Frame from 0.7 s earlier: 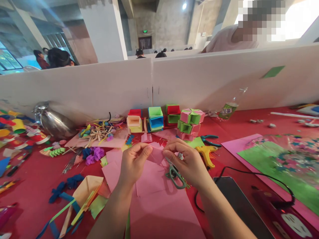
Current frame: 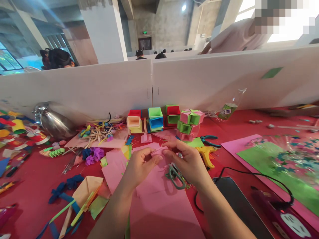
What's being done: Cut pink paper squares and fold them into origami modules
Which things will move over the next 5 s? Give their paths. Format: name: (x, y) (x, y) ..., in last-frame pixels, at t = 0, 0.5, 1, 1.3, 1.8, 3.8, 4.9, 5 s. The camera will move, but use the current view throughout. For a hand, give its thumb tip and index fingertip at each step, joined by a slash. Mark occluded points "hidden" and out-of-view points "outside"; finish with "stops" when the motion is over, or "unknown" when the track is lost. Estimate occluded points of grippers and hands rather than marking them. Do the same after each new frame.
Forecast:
small folded pink paper module: (159, 153) (160, 150) (159, 154) (161, 156) (154, 149) (146, 160) (152, 176) (153, 176)
left hand: (162, 157)/(161, 159) (157, 152)/(154, 159) (157, 151)/(156, 162) (160, 152)/(159, 157) (154, 145)/(157, 144) (144, 157)/(142, 154) (151, 171)/(151, 169) (151, 171)/(152, 170)
right hand: (165, 149)/(163, 148) (167, 148)/(162, 142) (165, 150)/(164, 150) (164, 149)/(165, 154) (159, 150)/(165, 155) (147, 161)/(148, 158) (164, 176)/(160, 168) (162, 178)/(158, 171)

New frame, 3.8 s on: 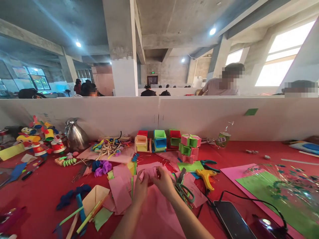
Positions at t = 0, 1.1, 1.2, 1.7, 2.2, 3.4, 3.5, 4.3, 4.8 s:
small folded pink paper module: (151, 175) (156, 189) (156, 189) (156, 193) (158, 194) (157, 195) (157, 193) (159, 199) (156, 164)
left hand: (149, 171)/(147, 169) (155, 183)/(154, 183) (155, 184)/(155, 184) (163, 195)/(158, 182) (164, 204)/(160, 181) (161, 204)/(164, 188) (161, 202)/(160, 184) (161, 208)/(164, 190) (143, 176)/(136, 167)
right hand: (151, 176)/(152, 173) (166, 189)/(163, 182) (165, 191)/(161, 184) (163, 196)/(162, 187) (162, 191)/(158, 185) (161, 197)/(157, 191) (159, 198)/(155, 188) (162, 197)/(161, 202) (151, 167)/(152, 167)

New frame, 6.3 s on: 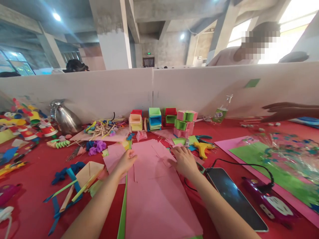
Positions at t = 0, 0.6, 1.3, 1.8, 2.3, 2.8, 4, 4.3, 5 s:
pink paper sheet: (149, 168) (149, 168) (145, 160) (145, 169) (147, 167) (149, 164) (148, 174) stops
left hand: (138, 155)/(135, 152) (136, 156)/(135, 153) (135, 152)/(139, 154) (134, 157)/(128, 149) (142, 164)/(142, 163) (141, 163)/(141, 155) (154, 208)/(160, 186) (155, 230)/(161, 191) (149, 209)/(162, 197)
right hand: (170, 159)/(170, 153) (155, 177)/(149, 168) (160, 170)/(155, 172) (156, 170)/(157, 175) (158, 166)/(154, 159) (159, 158)/(159, 163) (170, 185)/(162, 179) (170, 187)/(164, 185) (175, 187)/(171, 179)

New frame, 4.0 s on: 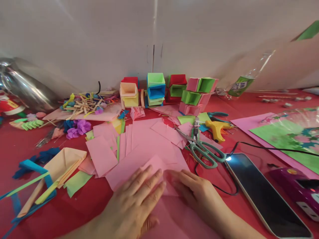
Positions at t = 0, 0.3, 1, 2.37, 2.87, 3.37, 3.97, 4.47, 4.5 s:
left hand: (155, 210)/(164, 182) (157, 236)/(166, 189) (149, 207)/(167, 194) (149, 210)/(168, 191) (151, 212)/(167, 192) (155, 226)/(168, 192) outside/(165, 191) outside/(131, 192) outside/(132, 191)
right hand: (178, 180)/(167, 171) (178, 182)/(168, 178) (184, 180)/(178, 169) (187, 223)/(176, 208) (184, 225)/(179, 201) (216, 219)/(204, 198) (178, 221)/(169, 190) (188, 209)/(179, 193) (186, 204)/(178, 191)

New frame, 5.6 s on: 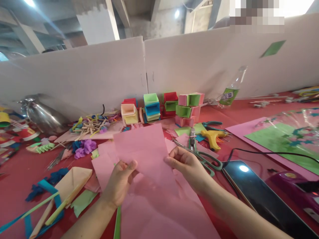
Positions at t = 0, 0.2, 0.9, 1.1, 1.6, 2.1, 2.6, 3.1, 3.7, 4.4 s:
pink paper sheet: (146, 156) (147, 159) (151, 177) (150, 176) (149, 166) (149, 166) (151, 166) stops
left hand: (136, 157)/(139, 152) (141, 164)/(146, 169) (123, 185)/(143, 180) (129, 195)/(142, 177) (134, 175)/(131, 174) (133, 176)/(130, 159) (139, 181)/(139, 160) (154, 232)/(156, 180) (153, 226)/(153, 175) unknown
right hand: (166, 156)/(172, 160) (165, 159)/(169, 162) (176, 180)/(161, 174) (173, 184)/(161, 177) (165, 166)/(176, 176) (170, 170)/(173, 170) (172, 170)/(172, 171) (171, 175)/(178, 180) (171, 170)/(176, 177) (171, 171)/(173, 175)

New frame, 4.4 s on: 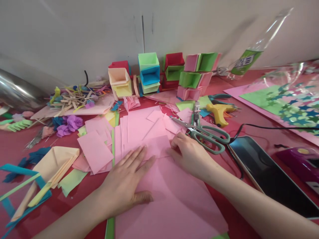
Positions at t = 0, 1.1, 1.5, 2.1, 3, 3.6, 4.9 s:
pink paper sheet: (151, 144) (152, 145) (152, 144) (151, 147) (154, 143) (149, 145) (147, 153)
right hand: (171, 148)/(174, 152) (178, 149)/(164, 132) (162, 172)/(156, 166) (177, 169)/(171, 171) (190, 127)/(195, 127) (199, 123)/(207, 121) (196, 125)/(197, 123)

